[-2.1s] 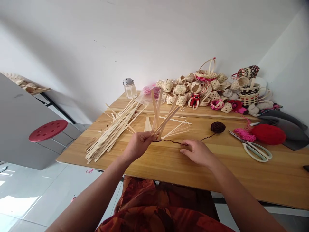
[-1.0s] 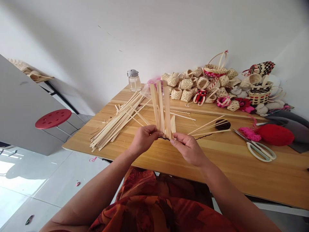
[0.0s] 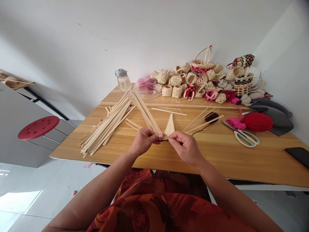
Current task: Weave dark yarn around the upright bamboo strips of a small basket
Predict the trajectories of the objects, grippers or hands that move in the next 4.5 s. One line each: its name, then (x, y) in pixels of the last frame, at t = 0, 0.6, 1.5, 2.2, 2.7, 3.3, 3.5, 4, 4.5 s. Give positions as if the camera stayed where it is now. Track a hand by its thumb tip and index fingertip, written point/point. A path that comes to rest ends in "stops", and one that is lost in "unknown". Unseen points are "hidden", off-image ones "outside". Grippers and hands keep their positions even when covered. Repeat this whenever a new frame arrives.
unfinished bamboo strip basket: (163, 132) (160, 131) (157, 127) (164, 128) (162, 127) (161, 128) (161, 128) (161, 129) (163, 130)
left hand: (165, 136)/(163, 137) (156, 130)/(156, 131) (152, 126)/(152, 128) (158, 133)/(159, 126) (160, 133)/(156, 130) (164, 136)/(158, 136) (164, 135)/(159, 136) (165, 137)/(162, 136) (166, 139)/(166, 136)
right hand: (169, 139)/(169, 142) (170, 140)/(170, 136) (177, 138)/(176, 137) (171, 136)/(177, 145) (167, 133)/(167, 136) (164, 136)/(167, 140) (164, 135)/(169, 140) (165, 135)/(170, 140) (165, 137)/(170, 142)

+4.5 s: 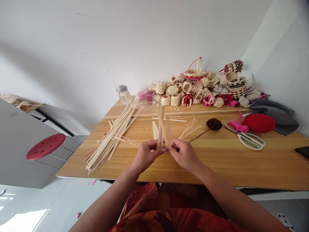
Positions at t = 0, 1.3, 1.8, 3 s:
unfinished bamboo strip basket: (164, 140) (164, 143) (151, 139) (163, 140)
left hand: (168, 149)/(168, 146) (163, 153)/(170, 143) (151, 151)/(162, 136) (164, 150)/(170, 144)
right hand: (166, 147)/(172, 152) (170, 145)/(170, 150) (182, 148)/(181, 151) (189, 149)/(191, 150)

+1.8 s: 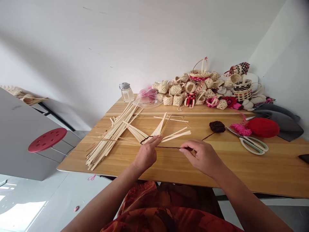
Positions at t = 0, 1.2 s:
unfinished bamboo strip basket: (152, 138) (164, 139)
left hand: (151, 150)/(163, 135) (164, 150)/(171, 144)
right hand: (183, 149)/(182, 151) (190, 149)/(192, 150)

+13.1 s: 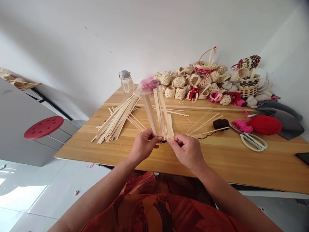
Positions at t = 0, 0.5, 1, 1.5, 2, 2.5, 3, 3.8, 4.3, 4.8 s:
unfinished bamboo strip basket: (164, 133) (163, 138) (166, 139) (166, 140) (165, 140) (167, 140) (169, 133) (163, 130) (165, 133) (164, 130)
dark brown yarn ball with strand: (221, 124) (224, 125) (223, 125) (223, 123) (222, 122) (225, 123) (225, 124) stops
left hand: (162, 138)/(159, 139) (162, 141)/(158, 142) (164, 142)/(162, 145) (165, 147)/(162, 150) (162, 146)/(161, 148) (163, 146)/(161, 150) (167, 138)/(163, 141) (154, 127)/(152, 131) (157, 130)/(153, 130) (150, 131)/(144, 128)
right hand: (169, 139)/(177, 149) (169, 143)/(174, 151) (169, 147)/(168, 145) (170, 147)/(168, 149) (169, 146)/(169, 151) (171, 147)/(170, 153) (173, 141)/(172, 146) (178, 139)/(178, 138) (177, 135)/(176, 126) (178, 132)/(175, 134)

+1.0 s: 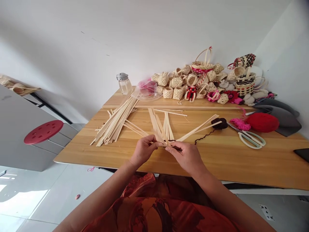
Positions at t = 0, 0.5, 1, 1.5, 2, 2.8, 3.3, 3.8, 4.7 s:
unfinished bamboo strip basket: (164, 139) (164, 140) (163, 140) (165, 140) (167, 133) (161, 131) (162, 133) (162, 131) (169, 121)
left hand: (162, 143)/(160, 145) (163, 147)/(160, 151) (161, 146)/(159, 148) (161, 146)/(159, 150) (165, 138)/(161, 141) (152, 128)/(150, 131) (154, 131)/(151, 130) (148, 132)/(142, 129) (160, 128)/(157, 121)
right hand: (167, 147)/(166, 145) (168, 147)/(167, 149) (167, 146)/(167, 151) (169, 147)/(169, 153) (171, 141)/(170, 146) (176, 139)/(175, 138) (175, 135)/(174, 126) (175, 132)/(173, 134) (173, 147)/(163, 141)

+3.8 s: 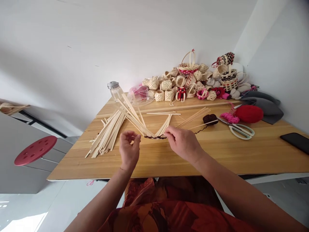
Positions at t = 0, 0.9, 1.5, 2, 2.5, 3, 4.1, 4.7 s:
unfinished bamboo strip basket: (154, 134) (159, 124) (161, 128) (162, 130) (165, 136) (166, 140) (157, 122) (163, 117)
left hand: (141, 136)/(135, 135) (151, 132)/(148, 126) (158, 133)/(153, 134) (160, 136)/(157, 136) (163, 143)/(161, 145) (163, 145)/(162, 148) (168, 144)/(153, 124) (178, 145)/(163, 120)
right hand: (167, 133)/(166, 135) (164, 148)/(153, 144) (168, 135)/(168, 128) (166, 136)/(166, 142) (165, 142)/(164, 147) (166, 143)/(167, 151) (159, 126)/(157, 127) (163, 123)/(165, 122)

